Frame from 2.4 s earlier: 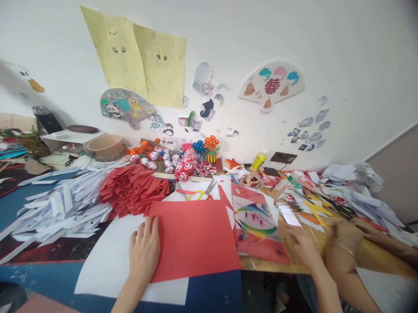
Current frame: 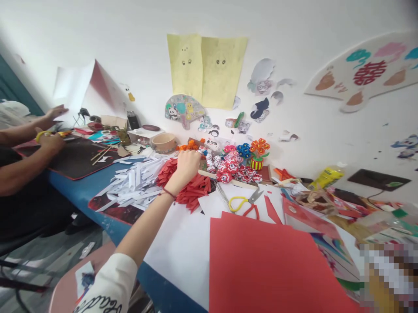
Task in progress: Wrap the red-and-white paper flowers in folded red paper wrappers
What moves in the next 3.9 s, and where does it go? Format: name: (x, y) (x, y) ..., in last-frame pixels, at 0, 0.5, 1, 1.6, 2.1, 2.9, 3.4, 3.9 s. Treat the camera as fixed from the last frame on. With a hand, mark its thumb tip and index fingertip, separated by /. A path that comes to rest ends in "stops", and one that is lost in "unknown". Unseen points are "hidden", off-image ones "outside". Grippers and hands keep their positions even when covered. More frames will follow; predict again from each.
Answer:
red paper wrapper sheet: (271, 270) (258, 268) (259, 242) stops
pile of red paper strips: (185, 183) (185, 183) (185, 183) (182, 178) (180, 180) (176, 178) stops
left hand: (196, 160)/(196, 162) (202, 211)/(206, 208) (200, 223)/(205, 215) (207, 197)/(212, 188) (207, 192)/(209, 184) (199, 191)/(203, 183) (199, 191)/(203, 184) (198, 195)/(202, 191)

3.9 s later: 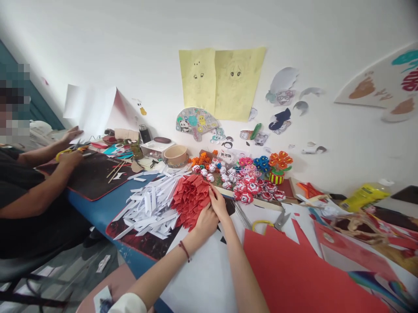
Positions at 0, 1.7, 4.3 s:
pile of white paper strips: (150, 207) (159, 206) hidden
left hand: (217, 218)/(220, 213) (180, 167)/(182, 169) unknown

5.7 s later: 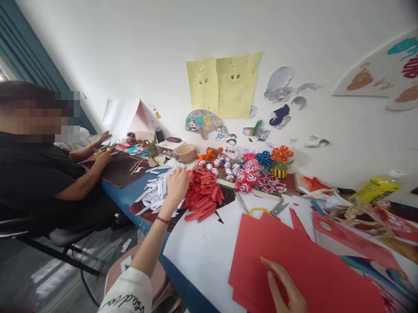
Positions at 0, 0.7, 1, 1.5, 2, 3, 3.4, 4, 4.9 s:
red paper wrapper sheet: (291, 274) (290, 286) (286, 287) (286, 278) (265, 268) (241, 250) (265, 249) (276, 276) (276, 274)
left hand: (191, 174)/(188, 169) (236, 250)/(231, 263) (239, 254)/(235, 254) (242, 260)/(237, 265) (231, 245)/(224, 260) (212, 230)/(205, 236) (221, 227)/(222, 217) (235, 241)/(233, 249) (247, 254)/(259, 241)
right hand: (270, 274)/(265, 262) (270, 311)/(279, 279) (262, 311)/(272, 279) outside/(273, 286) outside/(293, 310) (277, 239)/(277, 216) (290, 236)/(289, 238) (305, 260)/(304, 256) (297, 263)/(294, 253)

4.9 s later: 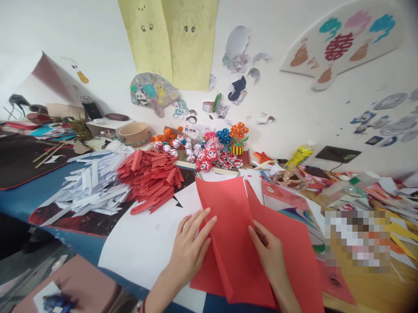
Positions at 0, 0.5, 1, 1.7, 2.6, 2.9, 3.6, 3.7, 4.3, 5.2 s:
red paper wrapper sheet: (234, 239) (232, 237) (231, 235) (228, 238) (226, 235) (226, 236) (225, 238) (225, 237) (226, 236) (228, 227)
left hand: (203, 235)/(215, 218) (217, 243)/(224, 225) (214, 243)/(219, 224) (208, 214)/(206, 196) (212, 262)/(212, 228) outside/(216, 269) (212, 243)/(217, 222) (213, 241)/(217, 220) (213, 239)/(217, 221) (226, 239)/(223, 221)
right hand: (250, 228)/(247, 220) (243, 238)/(241, 217) (222, 257)/(216, 234) (223, 257)/(214, 237) (223, 256)/(214, 238) (223, 257)/(213, 238) (251, 248)/(251, 230) (256, 251)/(261, 234) (252, 241)/(257, 226) (267, 242)/(275, 225)

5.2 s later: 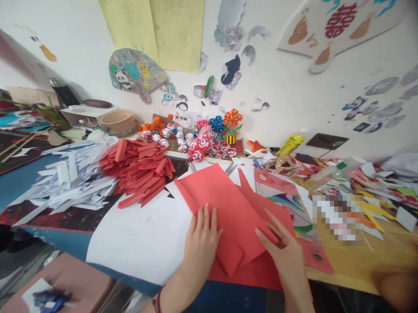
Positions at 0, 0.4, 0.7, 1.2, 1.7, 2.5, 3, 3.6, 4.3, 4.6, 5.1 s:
red paper wrapper sheet: (221, 216) (217, 212) (217, 213) (217, 212) (218, 210) (214, 211) stops
left hand: (219, 227)/(217, 210) (217, 228)/(226, 213) (221, 229)/(227, 214) (228, 227)/(241, 212) (234, 231)/(250, 225) (229, 232)/(242, 230) (235, 234)/(241, 233) (234, 233)/(240, 235) (232, 234)/(240, 237) (232, 234)/(236, 235) (245, 239)/(248, 225)
right hand: (259, 227)/(267, 211) (257, 250)/(245, 231) (248, 251)/(244, 228) (251, 254)/(241, 233) (255, 257)/(242, 239) (245, 258)/(245, 234) (235, 254)/(243, 233) (235, 256)/(241, 235) (233, 257)/(238, 236) (233, 257)/(238, 236) (233, 258)/(241, 241)

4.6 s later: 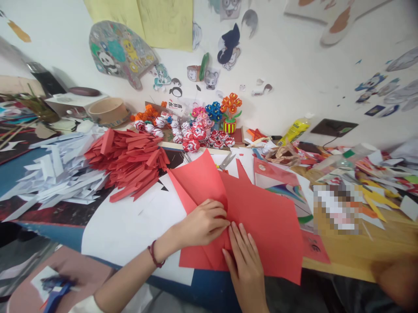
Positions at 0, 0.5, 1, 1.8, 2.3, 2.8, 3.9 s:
left hand: (226, 228)/(231, 228) (240, 233)/(243, 219) (233, 221)/(236, 205) (228, 182)/(222, 166) (227, 179)/(223, 163) (225, 177)/(223, 163) (226, 193)/(211, 200)
right hand: (227, 250)/(232, 230) (227, 251)/(235, 235) (228, 250)/(233, 231) (227, 247)/(231, 228) (218, 247)/(225, 224) (213, 249)/(222, 225) (211, 246)/(217, 224)

